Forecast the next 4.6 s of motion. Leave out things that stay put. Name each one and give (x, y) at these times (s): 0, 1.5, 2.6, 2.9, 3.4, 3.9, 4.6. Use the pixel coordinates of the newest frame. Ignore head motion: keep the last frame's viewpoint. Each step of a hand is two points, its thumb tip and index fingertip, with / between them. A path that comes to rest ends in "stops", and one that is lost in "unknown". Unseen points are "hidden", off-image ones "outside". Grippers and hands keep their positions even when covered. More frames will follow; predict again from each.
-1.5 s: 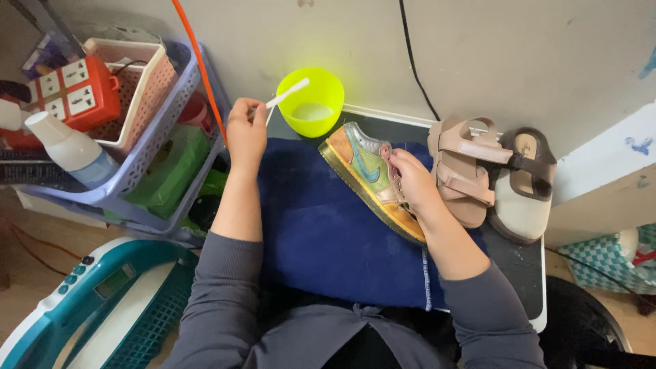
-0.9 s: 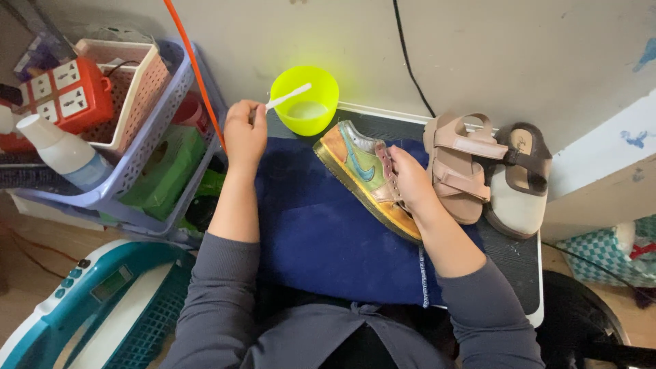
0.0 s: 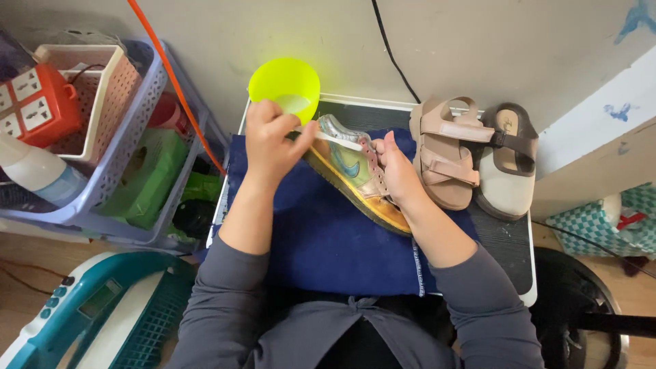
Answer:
white toothbrush: (328, 138) (327, 144) (343, 156) (324, 150) (336, 168) (327, 149) (313, 147)
left hand: (314, 125)/(294, 132) (320, 131)/(298, 132) (337, 146)/(320, 144) (319, 141)/(301, 140) (336, 157)/(317, 151) (320, 140)/(300, 137) (310, 135)/(291, 133)

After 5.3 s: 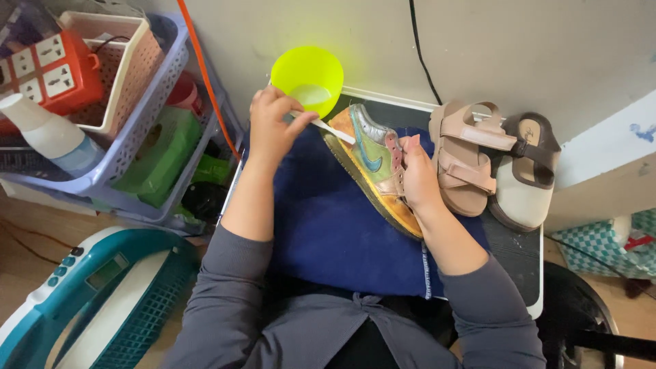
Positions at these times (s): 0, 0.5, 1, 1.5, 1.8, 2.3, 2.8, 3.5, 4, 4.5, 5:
white toothbrush: (322, 125) (331, 139) (304, 119) (303, 123) (303, 122) (309, 130) (311, 123) (322, 132) (325, 125) (332, 139) (339, 144)
multicolored sneaker: (377, 169) (376, 171) (373, 173) (365, 176) (365, 178) (366, 176) (365, 176) (366, 175) (365, 178) (359, 184) (366, 179)
left hand: (318, 115)/(301, 113) (328, 128)/(314, 124) (299, 109)/(286, 108) (300, 113)/(289, 113) (301, 114)/(292, 114) (306, 121)/(294, 118) (306, 115)/(294, 115) (316, 123)/(302, 120) (314, 116)/(300, 117) (326, 130)/(311, 128) (335, 134)/(318, 133)
right hand: (419, 137)/(395, 153) (418, 139)/(391, 157) (413, 138)/(388, 158) (404, 144)/(386, 164) (400, 147)/(381, 166) (405, 145)/(386, 166) (406, 145)/(388, 164) (409, 143)/(390, 165) (399, 148)/(382, 166) (393, 155)/(375, 170) (404, 146)/(381, 166)

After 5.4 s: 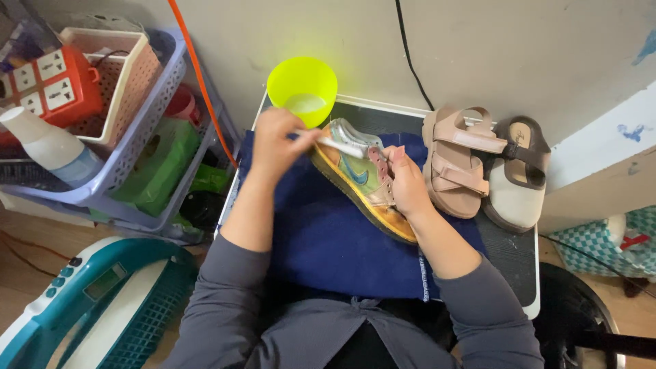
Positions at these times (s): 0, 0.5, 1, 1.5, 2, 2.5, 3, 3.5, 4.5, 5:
white toothbrush: (327, 141) (311, 130) (320, 149) (306, 138) (314, 145) (321, 148) (301, 130) (306, 128) (312, 79) (346, 123)
multicolored sneaker: (363, 179) (366, 176) (369, 175) (368, 174) (368, 175) (369, 175) (368, 174) (374, 172) (400, 111) (413, 131)
left hand: (323, 133)/(305, 131) (307, 120)/(289, 125) (307, 126)/(295, 138) (292, 115)/(278, 126) (304, 123)/(286, 133) (315, 128)/(295, 135) (292, 112)/(280, 120) (300, 114)/(292, 131) (300, 85)/(317, 118) (336, 127)/(332, 137)
right hand: (402, 144)/(375, 166) (411, 139)/(379, 151) (412, 140)/(378, 153) (410, 140)/(377, 153) (410, 141)/(378, 157) (409, 139)/(379, 156) (409, 141)/(383, 156) (405, 148)/(398, 163) (512, 106)/(436, 76) (460, 125)/(437, 115)

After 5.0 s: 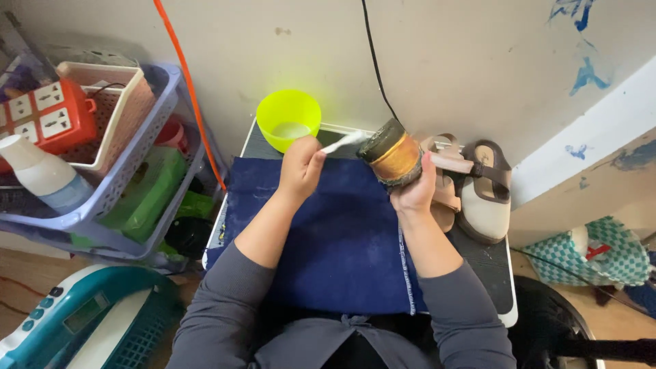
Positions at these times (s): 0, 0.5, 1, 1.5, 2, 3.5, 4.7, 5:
white toothbrush: (332, 148) (351, 163) (343, 166) (343, 176) (325, 158) (360, 192) (347, 165) (344, 164)
multicolored sneaker: (392, 154) (384, 148) (384, 150) (379, 155) (371, 160) (365, 163) stops
left hand: (323, 151)/(319, 160) (345, 163)/(325, 162) (337, 165)/(318, 157) (344, 176)/(319, 161) (324, 157)/(298, 156) (359, 191)/(338, 181) (345, 165)/(322, 170) (342, 164)/(321, 171)
right hand: (432, 147)/(412, 139) (407, 150)/(392, 145) (415, 151)/(397, 148) (400, 153)/(386, 159) (372, 167)/(370, 174) (392, 154)/(379, 166) stops

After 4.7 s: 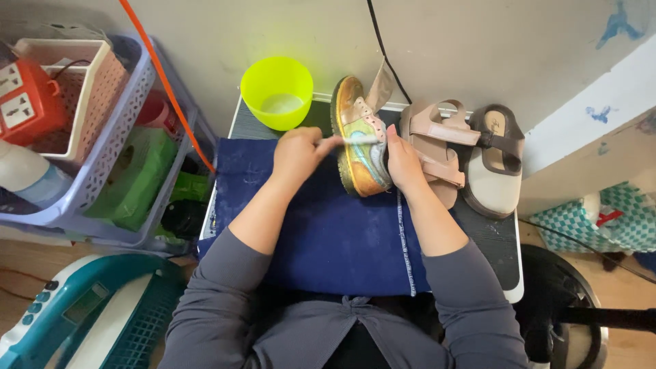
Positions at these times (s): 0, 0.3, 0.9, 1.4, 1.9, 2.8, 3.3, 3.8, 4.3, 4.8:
white toothbrush: (343, 140) (341, 139) (332, 133) (344, 142) (344, 146) (332, 131) (336, 133) (346, 147) (347, 148) (350, 153)
multicolored sneaker: (362, 137) (361, 137) (366, 150) stops
left hand: (342, 141)/(317, 147) (338, 139)/(316, 148) (327, 134)/(320, 141) (344, 142)/(334, 151) (343, 143)/(332, 151) (330, 134)/(320, 143) (334, 136)/(324, 146) (347, 146)/(336, 153) (347, 147)/(339, 155) (350, 153)/(344, 158)
right hand: (389, 125)/(376, 139) (390, 125)/(378, 137) (363, 174)/(372, 150) (353, 183)/(371, 166) (362, 185)/(371, 154) (349, 208)/(369, 148) (356, 198)/(369, 150) (353, 195)/(364, 148) stops

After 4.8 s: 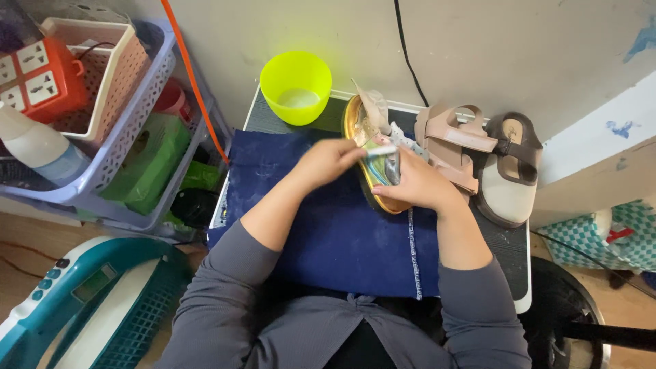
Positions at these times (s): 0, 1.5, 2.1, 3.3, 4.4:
white toothbrush: (366, 153) (279, 97) (354, 163) (353, 161) (357, 172)
multicolored sneaker: (380, 153) (373, 162) (401, 136) stops
left hand: (367, 152)/(360, 157) (268, 107)/(269, 103) (345, 161)/(345, 157) (345, 163)/(343, 160) (354, 170)/(351, 168)
right hand: (370, 196)/(379, 150) (395, 152)/(400, 131) (415, 152)/(409, 130) (403, 144)/(393, 134) (403, 145)/(392, 136)

